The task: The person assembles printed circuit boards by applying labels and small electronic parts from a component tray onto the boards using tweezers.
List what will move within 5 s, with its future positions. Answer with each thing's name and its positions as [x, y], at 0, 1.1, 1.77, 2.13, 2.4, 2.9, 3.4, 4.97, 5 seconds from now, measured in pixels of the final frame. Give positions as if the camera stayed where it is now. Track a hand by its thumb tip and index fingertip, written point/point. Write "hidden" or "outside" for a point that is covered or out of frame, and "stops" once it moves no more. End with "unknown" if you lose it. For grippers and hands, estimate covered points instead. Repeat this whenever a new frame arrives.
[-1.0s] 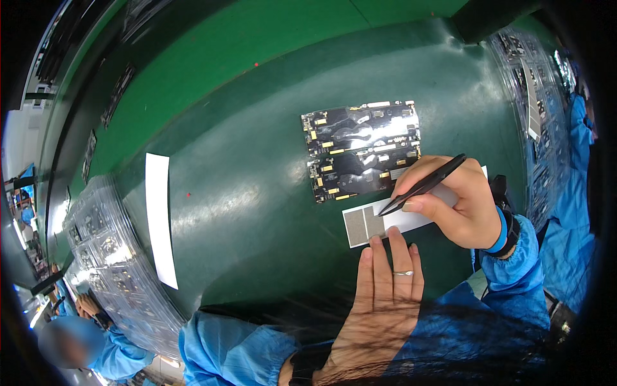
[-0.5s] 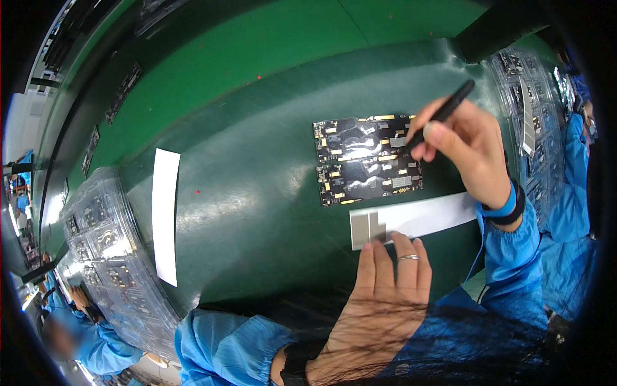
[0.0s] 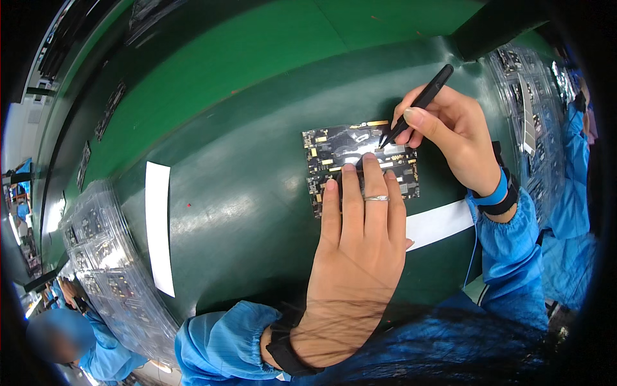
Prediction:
black tweezers: [417, 105] [420, 210] [452, 125] [418, 127] [416, 127] [470, 171] [423, 215] [416, 157] [417, 157]
left hand: [399, 242]/[384, 182] [406, 309]/[395, 272] [405, 303]/[399, 263] [395, 244]/[389, 201] [391, 237]/[387, 197] [414, 286]/[407, 239] [411, 305]/[403, 269] [396, 271]/[381, 225] [397, 271]/[382, 224]
right hand: [409, 113]/[398, 110] [415, 212]/[406, 200] [435, 141]/[421, 137] [407, 140]/[395, 135] [403, 141]/[394, 136] [434, 202]/[422, 189] [407, 220]/[401, 210] [402, 172]/[395, 167] [402, 173]/[395, 167]

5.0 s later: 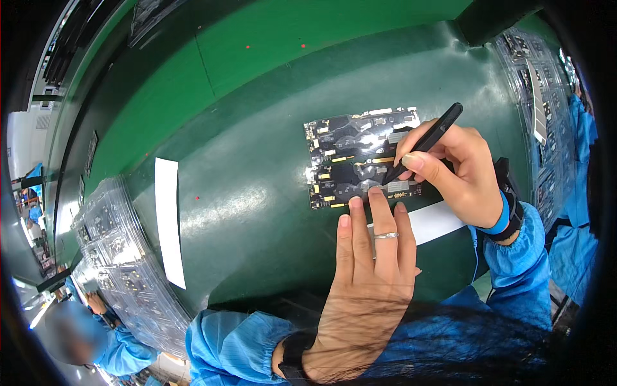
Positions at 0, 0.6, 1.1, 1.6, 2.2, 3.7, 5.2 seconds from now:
black tweezers: [425, 143] [502, 102] [502, 97] [474, 76] hidden hidden [491, 90]
black circuit board: [362, 134] [377, 133] [209, 12] [77, 129] [38, 224] stops
black circuit board: [364, 182] [366, 171] [262, 50] [230, 26] stops
black circuit board: hidden hidden hidden hidden hidden [91, 218] [62, 214]
left hand: [408, 260]/[392, 211] [344, 189]/[332, 127] [241, 51]/[219, 44] [168, 76]/[132, 84] [94, 202]/[91, 211] [88, 227]/[82, 223] [56, 234]/[57, 228]
right hand: [410, 159]/[404, 153] [505, 105]/[485, 83] [497, 100]/[481, 80] [475, 78]/[459, 63] [462, 70]/[453, 61] [436, 68]/[427, 56] [501, 106]/[479, 88]

